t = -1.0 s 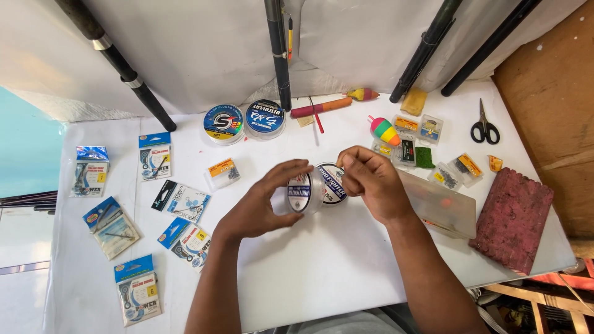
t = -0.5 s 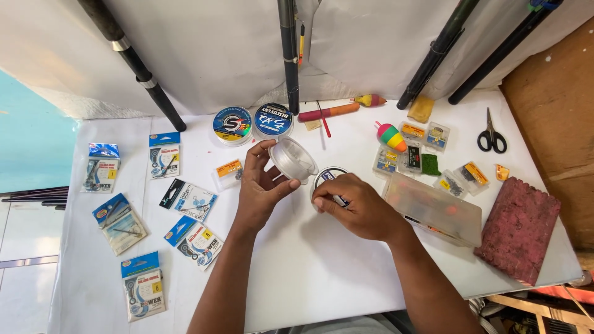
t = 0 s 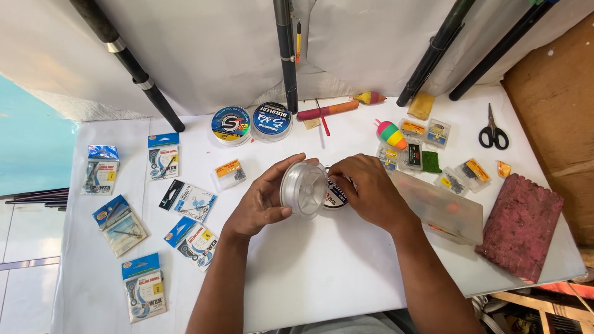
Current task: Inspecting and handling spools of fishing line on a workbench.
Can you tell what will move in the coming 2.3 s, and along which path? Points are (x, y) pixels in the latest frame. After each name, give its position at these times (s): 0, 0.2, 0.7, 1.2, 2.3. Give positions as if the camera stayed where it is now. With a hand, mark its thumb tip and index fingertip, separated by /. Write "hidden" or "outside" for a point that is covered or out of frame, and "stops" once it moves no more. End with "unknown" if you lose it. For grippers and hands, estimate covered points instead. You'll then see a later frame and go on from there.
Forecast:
clear spool of fishing line: (304, 189) (298, 193) (302, 206) (302, 216) (309, 223)
left hand: (291, 215)/(301, 155) (283, 217)/(300, 160) (284, 230)/(308, 176) (279, 237)/(307, 188) (285, 241)/(320, 200)
right hand: (336, 179)/(330, 176) (341, 171)/(334, 167) (337, 169)/(330, 166) (330, 171)/(327, 172) (355, 173)/(348, 169)

